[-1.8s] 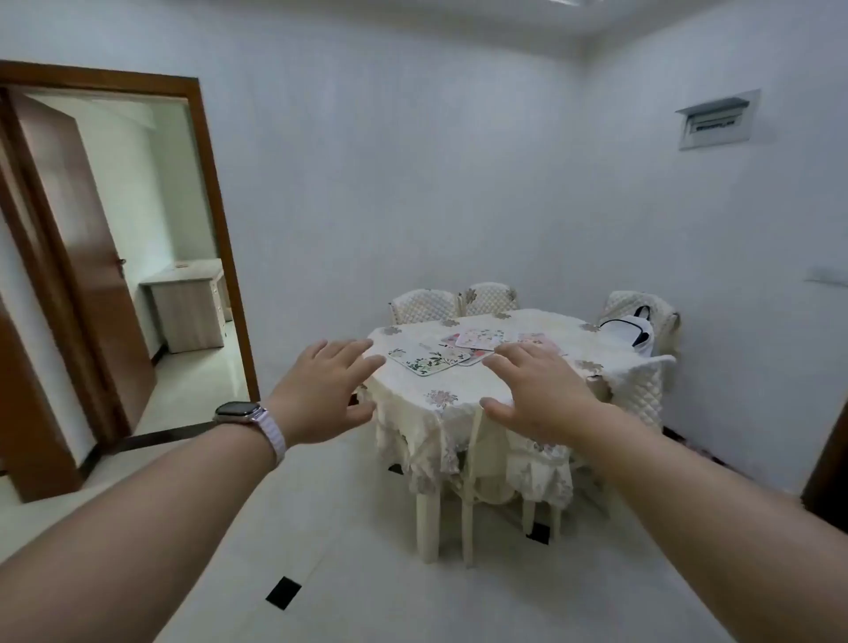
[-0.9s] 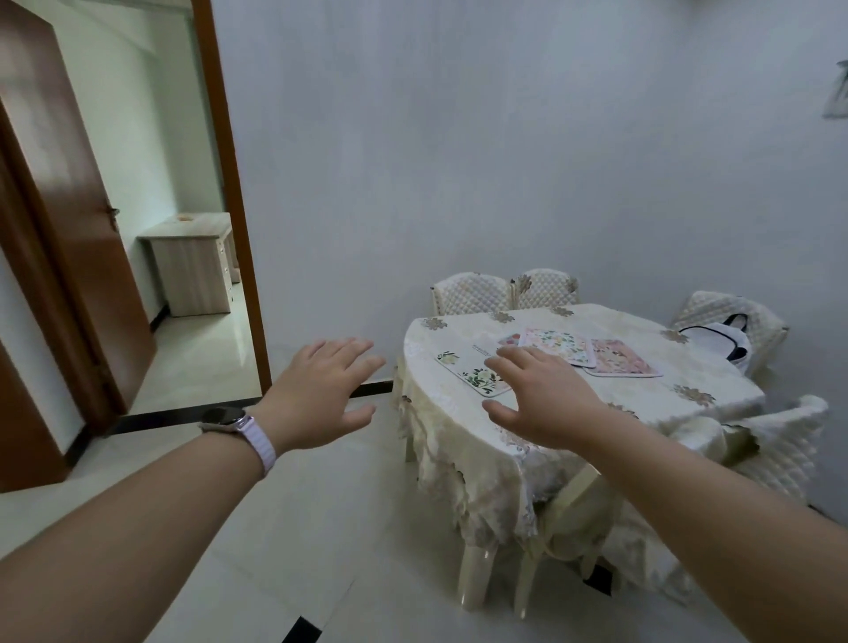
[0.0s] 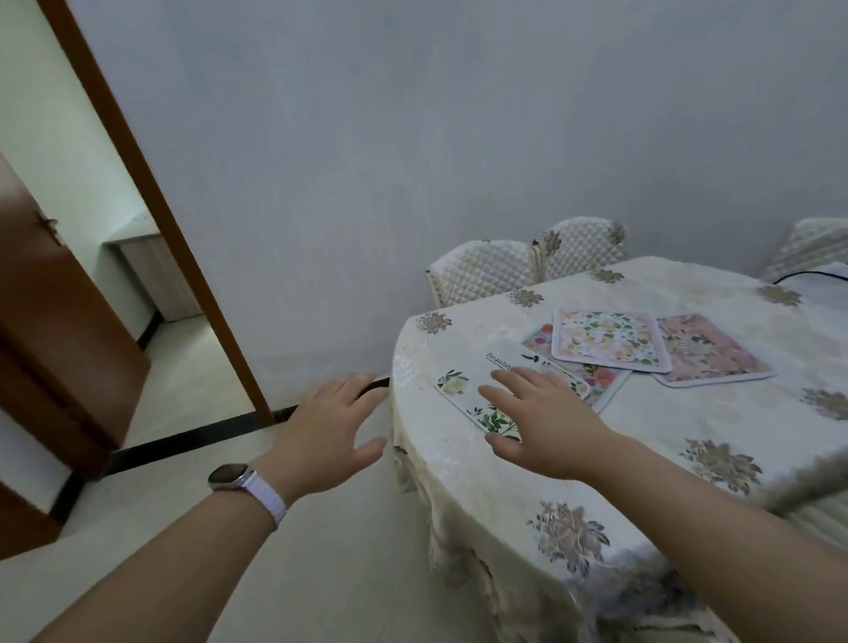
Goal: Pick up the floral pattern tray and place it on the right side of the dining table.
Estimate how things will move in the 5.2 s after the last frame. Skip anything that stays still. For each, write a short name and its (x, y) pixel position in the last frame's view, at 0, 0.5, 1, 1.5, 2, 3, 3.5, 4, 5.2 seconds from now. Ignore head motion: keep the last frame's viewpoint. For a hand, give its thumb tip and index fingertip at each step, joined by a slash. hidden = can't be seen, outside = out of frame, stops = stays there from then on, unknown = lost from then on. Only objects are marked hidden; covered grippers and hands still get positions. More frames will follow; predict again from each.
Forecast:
white floral tray with "Beautiful" lettering: (498, 391) (498, 391) (498, 391) (506, 391) (508, 398) (498, 377) (528, 407) (607, 577) hidden
left hand: (386, 438)/(387, 388) (412, 393)/(417, 370) (413, 385)/(422, 379) (446, 372)/(448, 369) (466, 362)/(461, 361) (461, 340)/(467, 337) (493, 357)/(503, 350) (558, 474)/(570, 474) outside
right hand: (487, 435)/(482, 390) (484, 408)/(487, 386) (487, 409)/(503, 403) (517, 418)/(528, 424) (544, 407)/(549, 413) (509, 385)/(513, 380) (522, 429)/(531, 425) outside unknown

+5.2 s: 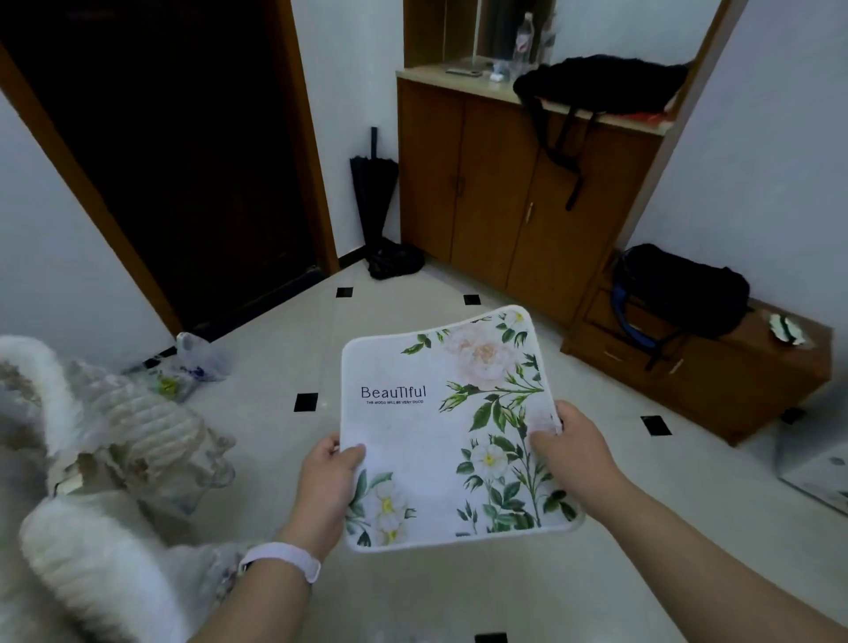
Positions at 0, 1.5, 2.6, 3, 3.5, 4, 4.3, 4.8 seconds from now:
white floral tray with "Beautiful" lettering: (450, 427) (188, 232) outside outside outside outside outside outside
left hand: (364, 452)/(366, 444) (128, 264)/(126, 259) outside outside outside outside outside outside
right hand: (538, 436)/(527, 420) (243, 219)/(234, 214) (23, 205)/(11, 201) outside outside outside outside outside

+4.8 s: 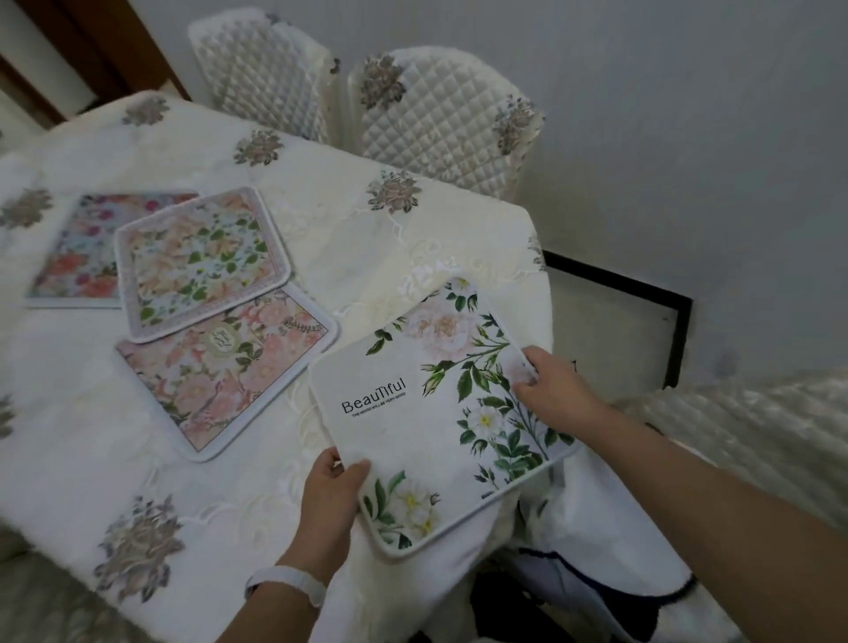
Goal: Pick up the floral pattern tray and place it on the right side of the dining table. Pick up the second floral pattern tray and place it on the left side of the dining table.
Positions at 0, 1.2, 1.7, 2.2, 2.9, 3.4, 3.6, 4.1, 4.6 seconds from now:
white floral tray with "Beautiful" lettering: (437, 408) (453, 394) (453, 399) (451, 395) (448, 396) (448, 397) (451, 401) (452, 404) (443, 432)
left hand: (366, 463)/(362, 451) (368, 393)/(352, 369) (376, 396)/(358, 368) (389, 419)/(366, 386) (363, 460)/(352, 385) (367, 457)/(359, 390) (368, 458)/(362, 395) (363, 459)/(357, 400) (310, 475)/(293, 420)
right hand: (519, 380)/(513, 367) (541, 424)/(553, 391) (507, 463)/(534, 423) (513, 453)/(538, 410) (487, 519)/(529, 442) (489, 516)/(530, 442) (492, 521)/(533, 447) (497, 523)/(532, 457) (429, 468)/(437, 414)

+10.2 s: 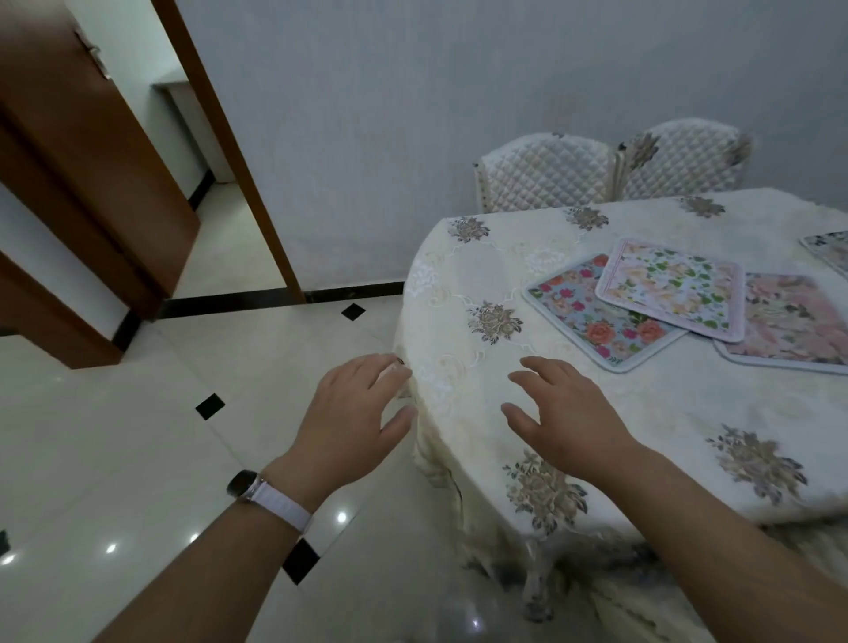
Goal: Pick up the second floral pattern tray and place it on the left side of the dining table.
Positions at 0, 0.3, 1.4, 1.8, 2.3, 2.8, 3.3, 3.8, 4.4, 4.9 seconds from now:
peach lily tray with pink lettered border: (672, 286) (672, 286) (672, 286) (672, 286) (672, 286) (671, 286) (670, 299) (644, 271) (558, 197) (456, 144)
left hand: (406, 408)/(401, 377) (380, 387)/(381, 360) (511, 249)/(515, 241) (548, 255)/(557, 248) (573, 256)/(582, 255) (629, 245)/(637, 236) (639, 248)/(638, 247) (604, 222)/(604, 221) (496, 161)/(500, 152) (395, 132)/(395, 126)
right hand: (507, 405)/(512, 375) (488, 395)/(502, 369) (573, 278)/(586, 273) (601, 289)/(612, 292) (595, 289)/(611, 298) (641, 292)/(643, 291) (643, 306)/(665, 310) (633, 286)/(647, 276) (552, 233)/(576, 211) (472, 177)/(479, 158)

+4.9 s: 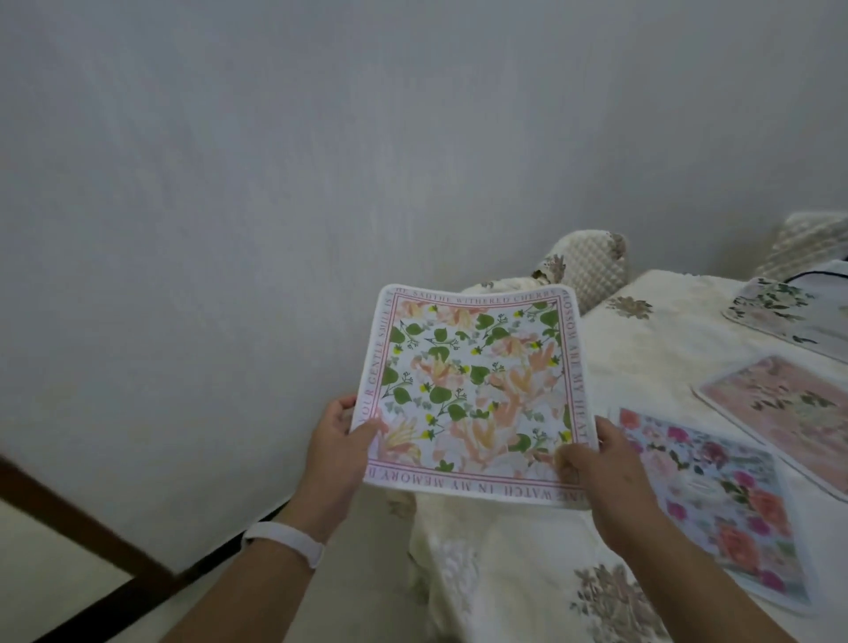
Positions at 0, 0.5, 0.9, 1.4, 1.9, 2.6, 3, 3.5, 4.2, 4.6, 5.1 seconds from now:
peach lily tray with pink lettered border: (473, 391) (318, 348) (307, 315) (367, 274) (435, 247) (531, 260) (577, 275) (619, 276) (670, 288) (670, 308) (656, 324)
left hand: (380, 418)/(371, 404) (229, 365)/(225, 353) (222, 323)/(220, 313) (305, 272)/(306, 265) (377, 235)/(379, 227) (480, 230)/(482, 229) (531, 242)/(533, 240) (578, 243)/(582, 240) (655, 250)/(659, 246) (664, 266)/(669, 264) (657, 283)/(663, 284)
right hand: (562, 462)/(558, 427) (365, 396)/(363, 365) (337, 349)/(336, 326) (391, 296)/(391, 277) (448, 267)/(451, 251) (510, 274)/(520, 261) (552, 288)/(558, 277) (592, 279)/(601, 275) (635, 283)/(641, 281) (621, 303)/(636, 308) (608, 311)/(621, 320)

